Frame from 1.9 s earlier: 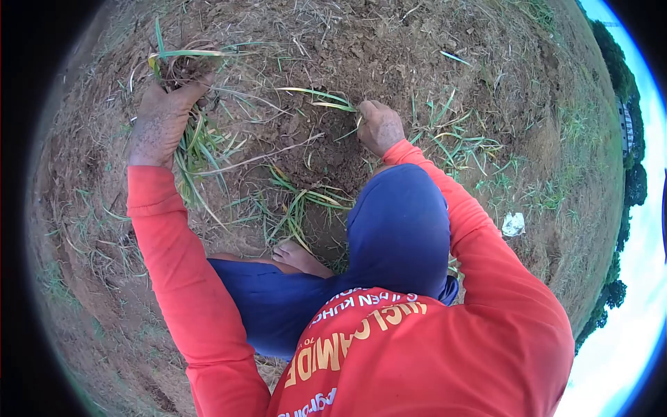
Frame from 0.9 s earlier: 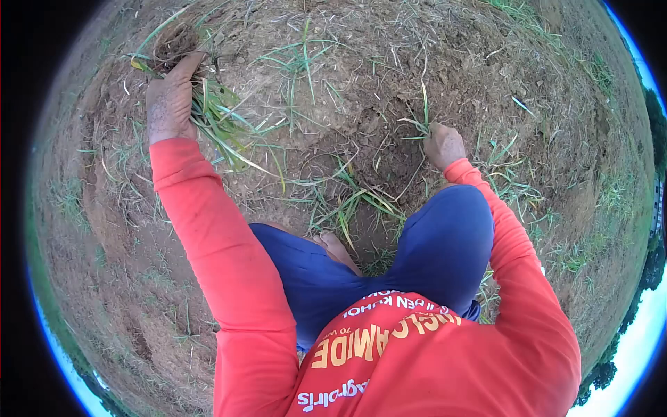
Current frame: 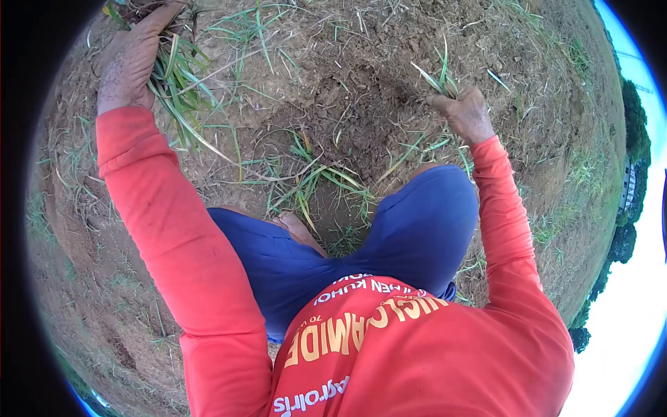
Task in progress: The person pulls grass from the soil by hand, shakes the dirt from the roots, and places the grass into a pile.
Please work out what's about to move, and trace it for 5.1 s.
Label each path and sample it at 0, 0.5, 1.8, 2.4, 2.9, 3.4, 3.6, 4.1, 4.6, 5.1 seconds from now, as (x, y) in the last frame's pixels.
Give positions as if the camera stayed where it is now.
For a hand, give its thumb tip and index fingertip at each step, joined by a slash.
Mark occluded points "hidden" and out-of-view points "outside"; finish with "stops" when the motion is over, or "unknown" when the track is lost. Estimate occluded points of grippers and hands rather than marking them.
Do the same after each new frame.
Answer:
large bunch of grass with soil-covered roots: (172, 57) (198, 38) outside (483, 45) hidden hidden hidden hidden hidden hidden
small grass tuft with roots: (442, 85) (479, 55) hidden hidden hidden hidden hidden hidden hidden hidden
small bunch of thin grass blades: hidden hidden hidden hidden hidden (510, 147) (510, 147) (512, 158) (503, 157) (490, 153)
left hand: (168, 8)/(173, 5) outside outside outside outside outside outside outside/(202, 4) outside (194, 4)/(199, 6)
right hand: (433, 100)/(436, 102) (467, 54)/(468, 61) outside (457, 41)/(455, 0) unknown

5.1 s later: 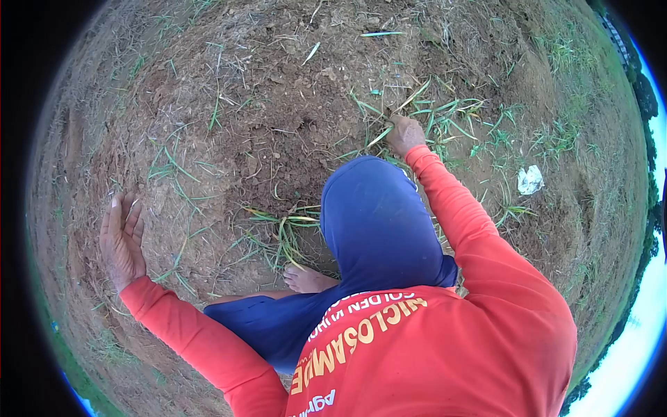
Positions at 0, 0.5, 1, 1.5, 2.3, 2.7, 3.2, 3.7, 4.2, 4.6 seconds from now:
small bunch of thin grass blades: (392, 117) (385, 113) (406, 48) (335, 34) (156, 150) (159, 130) (155, 130) (165, 113) (165, 113) (145, 127)
left hand: (113, 204)/(120, 194) (119, 198)/(126, 193) (149, 155)/(156, 152) (228, 126)/(224, 116) (147, 125)/(158, 134) (159, 122)/(166, 135) (163, 122)/(168, 136) (181, 107)/(187, 122) (179, 112)/(186, 125) (162, 123)/(170, 133)
right hand: (390, 127)/(393, 126) (396, 128)/(400, 127) (430, 61)/(431, 72) (371, 46)/(366, 56) (369, 95)/(366, 80) (356, 90)/(357, 83) (377, 74)/(376, 72) (389, 10)/(383, 8) (380, 58)/(385, 56) (364, 56)/(367, 58)

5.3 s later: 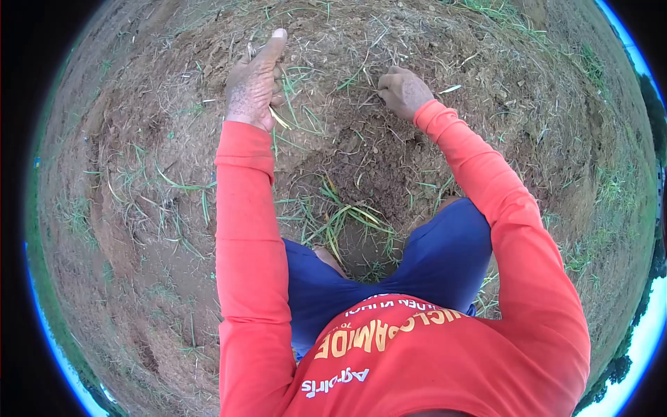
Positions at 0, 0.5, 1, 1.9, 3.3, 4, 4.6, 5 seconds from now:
small bunch of thin grass blades: (269, 73) (230, 75) (148, 136) (164, 147) (174, 83) (166, 88) (180, 81) (251, 64)
green grass tuft with spreading blades: (292, 89) (292, 89) (266, 102) (264, 85) hidden hidden hidden hidden
small grass sprig: hidden hidden hidden hidden (280, 69) (291, 44) (337, 18) (266, 40)
left hand: (284, 36)/(277, 54) (227, 42)/(237, 58) (130, 99)/(139, 116) (130, 106)/(144, 111) (177, 86)/(182, 101) (168, 93)/(171, 108) (189, 83)/(192, 96) (260, 70)/(257, 78)
right hand: (383, 88)/(383, 84) (279, 60)/(273, 54) (276, 110)/(271, 93) (273, 93)/(276, 89) (277, 82)/(284, 65) (287, 50)/(292, 47) (329, 30)/(334, 31) (262, 46)/(265, 48)

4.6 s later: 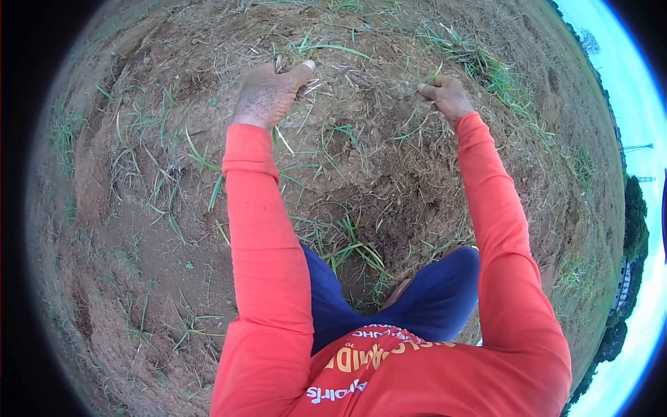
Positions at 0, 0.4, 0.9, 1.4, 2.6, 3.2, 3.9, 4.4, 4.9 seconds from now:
small bunch of thin grass blades: (296, 58) (370, 89) (261, 109) (250, 119) (262, 143) (263, 146) (294, 114) (196, 112) (222, 155)
small grass sprig: (429, 83) (394, 78) hidden hidden hidden hidden hidden hidden hidden
left hand: (314, 68)/(290, 79) (375, 100)/(359, 101) (258, 57)/(264, 75) (251, 62)/(252, 79) (289, 76)/(273, 90) (293, 75)/(276, 89) (305, 96)/(281, 103) (211, 107)/(205, 126) (232, 169)/(217, 168)
right hand: (419, 90)/(421, 92) (396, 84)/(390, 84) (327, 165)/(322, 146) (326, 158)/(329, 153) (352, 162)/(345, 152) (332, 172)/(329, 165) (351, 139)/(354, 137) (362, 161)/(360, 156) (411, 192)/(409, 187)

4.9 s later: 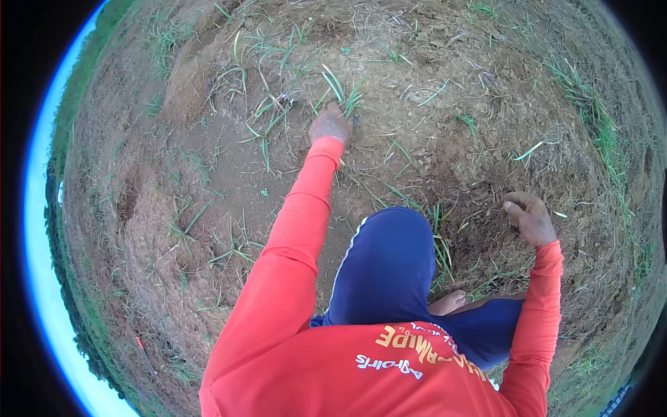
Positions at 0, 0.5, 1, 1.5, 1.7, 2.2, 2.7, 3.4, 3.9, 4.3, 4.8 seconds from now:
small bunch of thin grass blades: (342, 102) (333, 105) (329, 109) (317, 83) (312, 62) (354, 87) (384, 58) (395, 54) (379, 28) (379, 74) (308, 69)
left hand: (348, 118)/(333, 112) (339, 118)/(324, 120) (336, 120)/(323, 124) (331, 88)/(314, 93) (338, 74)/(325, 78) (364, 93)/(363, 95) (396, 67)/(374, 61) (398, 63)/(378, 58) (398, 37)/(389, 37) (391, 90)/(382, 87) (311, 69)/(300, 64)
right hand: (509, 206)/(507, 201) (519, 215)/(516, 208) (526, 220)/(523, 212) (527, 213)/(524, 206) (528, 209)/(525, 201) (527, 219)/(524, 207) (526, 219)/(525, 209) (531, 218)/(529, 209) (530, 215)/(529, 207) (523, 214)/(522, 205) (515, 214)/(516, 206)

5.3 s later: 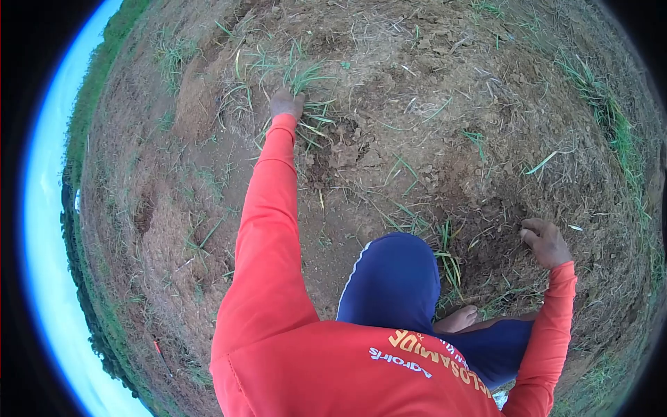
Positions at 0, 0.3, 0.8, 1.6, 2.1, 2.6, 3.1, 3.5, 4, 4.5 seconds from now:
small bunch of thin grass blades: (300, 92) (301, 92) (267, 86) (308, 130) (307, 134) (296, 142) (434, 127) (483, 171) (491, 117) (504, 124)
left hand: (304, 94)/(290, 97) (302, 94)/(288, 96) (280, 88)/(278, 86) (321, 130)/(310, 138) (320, 134)/(317, 137) (304, 136)/(302, 134) (471, 94)/(459, 97) (559, 120)/(544, 118) (535, 93)/(521, 89) (543, 102)/(528, 100)
right hand: (526, 234)/(527, 224) (527, 233)/(528, 225) (526, 229)/(526, 219) (528, 236)/(528, 226) (527, 233)/(527, 223) (524, 227)/(524, 218) (485, 252)/(483, 254) (489, 240)/(496, 223) (450, 241)/(453, 250) (445, 248)/(444, 247)

